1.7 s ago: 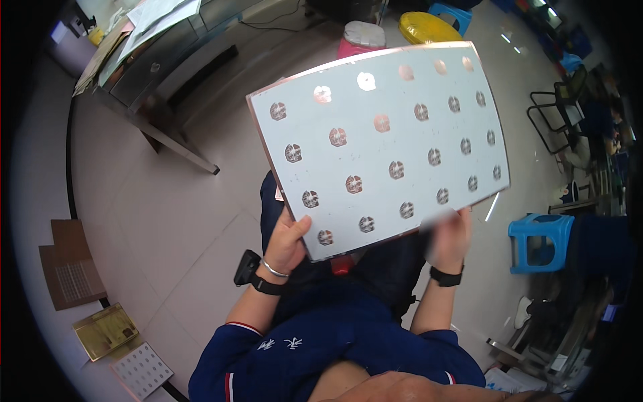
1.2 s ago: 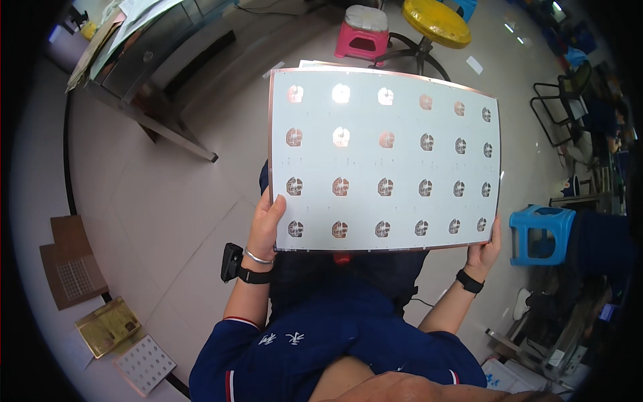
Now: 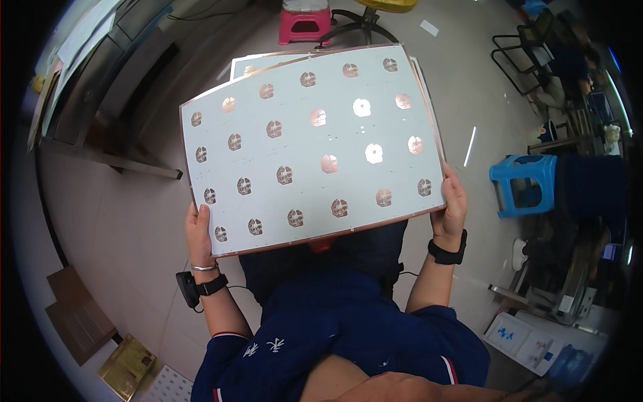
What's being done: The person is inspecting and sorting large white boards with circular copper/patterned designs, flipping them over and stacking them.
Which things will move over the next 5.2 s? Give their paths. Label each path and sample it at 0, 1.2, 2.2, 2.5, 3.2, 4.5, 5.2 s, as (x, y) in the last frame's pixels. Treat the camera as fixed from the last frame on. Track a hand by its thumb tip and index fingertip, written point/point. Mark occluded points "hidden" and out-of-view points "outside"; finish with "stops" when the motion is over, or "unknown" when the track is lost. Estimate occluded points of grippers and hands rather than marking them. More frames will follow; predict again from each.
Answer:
white board with copper patterns and teal back: (306, 149) (307, 142) (302, 142) (309, 156) (279, 130) (276, 129) (228, 136)
left hand: (203, 204)/(208, 194) (207, 208)/(206, 196) (207, 209)/(208, 195) (185, 198)/(202, 182) (223, 195)/(226, 173) (217, 208)/(216, 186) (212, 246)/(212, 221)
right hand: (447, 178)/(437, 161) (450, 175)/(441, 176) (440, 171)/(435, 171) (438, 185)/(424, 171) (433, 161)/(411, 148) (396, 175)/(386, 172) (326, 160)/(318, 133)

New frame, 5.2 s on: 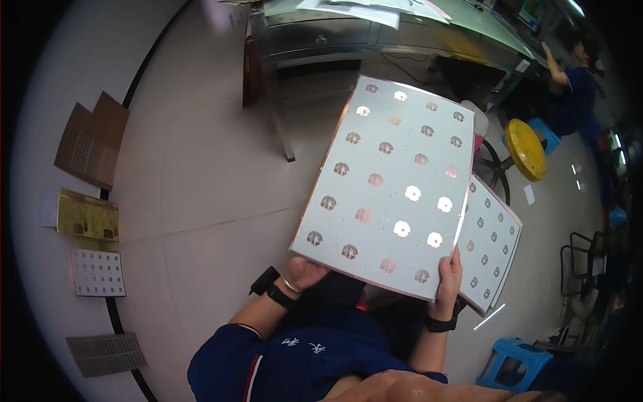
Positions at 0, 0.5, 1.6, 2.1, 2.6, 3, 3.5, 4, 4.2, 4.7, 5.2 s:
white board with copper patterns and teal back: (394, 186) (306, 195) (285, 133) stops
white board with copper patterns and teal back: (490, 241) (490, 241) (490, 241) (490, 241) (490, 241) (490, 241) (490, 241) (468, 232) (470, 233) (459, 253) (425, 271)
stack of white copper-edged boards: (490, 245) (490, 245) (490, 245) (490, 245) (490, 245) (490, 245) (490, 245) (462, 234) (462, 234) (443, 248) (406, 265)
left hand: (312, 244)/(329, 228) (281, 235)/(285, 225) (276, 158)/(277, 159) (285, 213)/(289, 210) (300, 274)/(298, 274) (288, 282)/(284, 281) (285, 193)/(285, 193) (385, 192)/(387, 188) (395, 204)/(399, 196) (370, 201)/(375, 195) (329, 211)/(338, 202)
right hand: (445, 258)/(447, 236) (406, 247)/(410, 222) (445, 262)/(448, 248) (455, 269)/(458, 255) (502, 285)/(509, 280) (500, 290)/(503, 291) (489, 337)/(490, 334) (427, 271)/(429, 269) (429, 268)/(430, 265) (405, 272)/(407, 268) (353, 291)/(359, 288)

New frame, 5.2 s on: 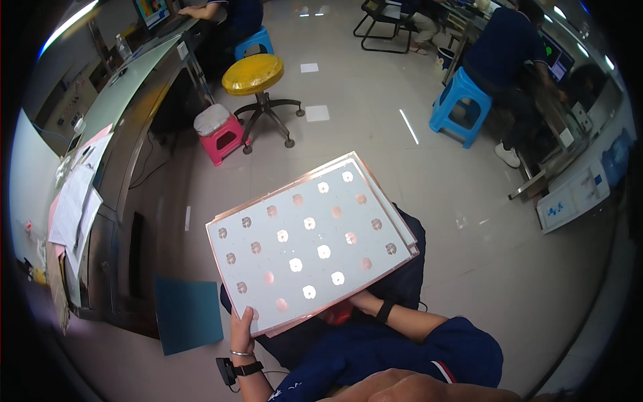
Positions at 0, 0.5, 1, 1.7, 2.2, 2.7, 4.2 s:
white board with copper patterns and teal back: (309, 243) (285, 257) (278, 262) (292, 251) (283, 253) (276, 254) (303, 253)
left hand: (250, 308)/(246, 295) (233, 303)/(241, 295) (226, 305)/(237, 300) (231, 298)/(232, 303) (226, 300)/(228, 303) (215, 306)/(225, 304) (204, 299)/(211, 293)
right hand: (336, 288)/(336, 280) (395, 320)/(383, 319) (435, 363)/(422, 361) (376, 226)/(374, 205) (377, 224)/(373, 205) (382, 219)/(380, 202) (395, 220)/(381, 214)

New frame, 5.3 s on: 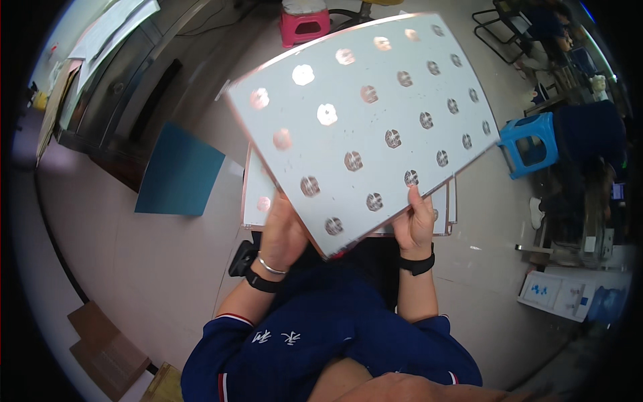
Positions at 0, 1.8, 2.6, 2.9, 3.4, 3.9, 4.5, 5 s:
white board with copper patterns and teal back: (370, 121) (357, 139) (350, 141) (352, 144) (362, 150) (350, 142) stops
left hand: (270, 191)/(287, 165) (260, 186)/(260, 159) (221, 167)/(232, 157) (217, 169)/(227, 162) (216, 171)/(225, 165) (213, 171)/(218, 165) (214, 167)/(219, 160) (214, 167)/(219, 160)
right hand: (417, 188)/(411, 168) (474, 202)/(470, 187) (473, 178)/(459, 165) (469, 174)/(456, 161) (469, 173)/(451, 162) (463, 178)/(451, 170) (476, 172)/(457, 172) (472, 171)/(457, 177)

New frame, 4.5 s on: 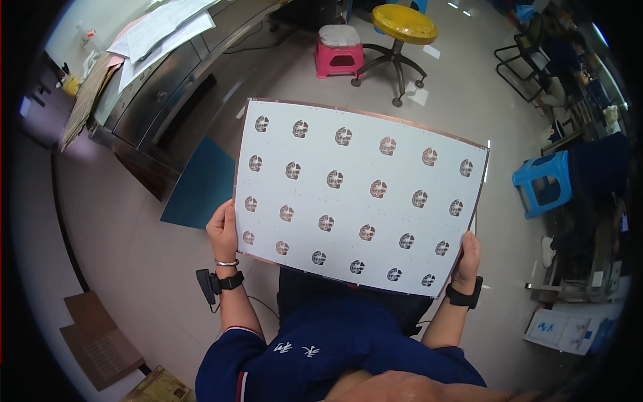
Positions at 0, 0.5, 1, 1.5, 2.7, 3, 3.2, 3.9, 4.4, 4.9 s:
white board with copper patterns and teal back: (354, 199) (354, 197) (357, 194) (361, 159) (408, 172) (393, 190) (386, 191) (377, 190) (376, 177) (387, 168)
left hand: (230, 208)/(234, 201) (229, 208)/(234, 200) (229, 208)/(234, 201) (210, 214)/(240, 178) (345, 235)/(347, 210) (335, 218)/(342, 202) (332, 217)/(340, 202) (315, 213)/(324, 200) (280, 197)/(294, 191) (271, 189)/(279, 182)
right hand: (467, 232)/(451, 230) (464, 231)/(449, 235) (462, 231)/(447, 234) (448, 226)/(438, 211) (431, 238)/(427, 215) (481, 228)/(477, 221) (474, 231)/(470, 222) (479, 236)/(476, 229) (494, 234)/(489, 219) (483, 218)/(475, 207)

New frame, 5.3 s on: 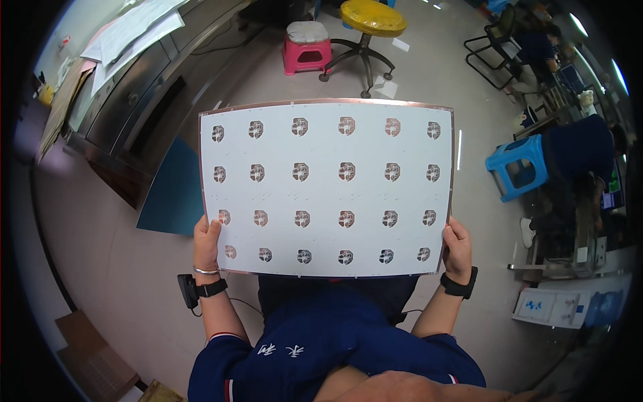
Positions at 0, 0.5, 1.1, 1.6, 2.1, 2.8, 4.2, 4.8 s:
white board with copper patterns and teal back: (325, 189) (293, 179) (241, 205) (201, 197) (181, 193) stops
white board with copper patterns: (227, 265) (227, 265) (227, 265) (227, 265) (227, 265) (322, 179) (385, 172) (386, 138)
left hand: (215, 219)/(223, 210) (172, 230)/(193, 204) (207, 248)/(211, 241) (188, 240)/(193, 230) (187, 229)/(187, 224) (254, 208)/(250, 215) (237, 194)/(246, 199) (294, 200)/(291, 177)
right hand: (446, 229)/(438, 217) (402, 197)/(388, 186) (295, 225)/(302, 182) (349, 201)/(356, 173) (423, 200)/(427, 181) (433, 213)/(438, 198) (447, 208)/(435, 199) (422, 212)/(413, 201)

